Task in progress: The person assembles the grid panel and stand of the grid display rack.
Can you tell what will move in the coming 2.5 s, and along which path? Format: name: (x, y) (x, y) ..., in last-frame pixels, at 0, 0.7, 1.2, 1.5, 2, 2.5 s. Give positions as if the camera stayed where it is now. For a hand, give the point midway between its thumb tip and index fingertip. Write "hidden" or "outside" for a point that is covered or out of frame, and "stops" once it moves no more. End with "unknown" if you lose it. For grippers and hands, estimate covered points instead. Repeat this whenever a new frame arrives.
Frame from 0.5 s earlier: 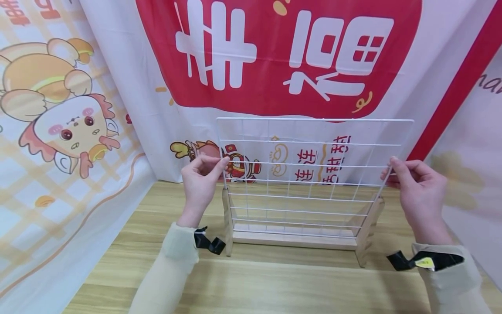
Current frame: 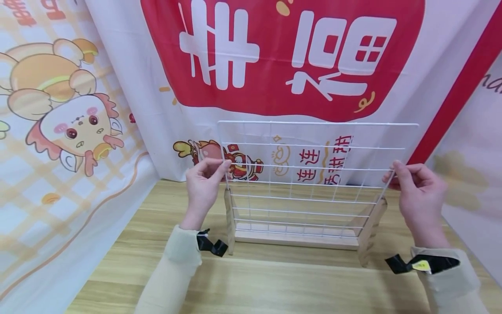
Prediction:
right hand: (389, 165) (389, 166) (390, 166) (395, 173) (388, 204) unknown

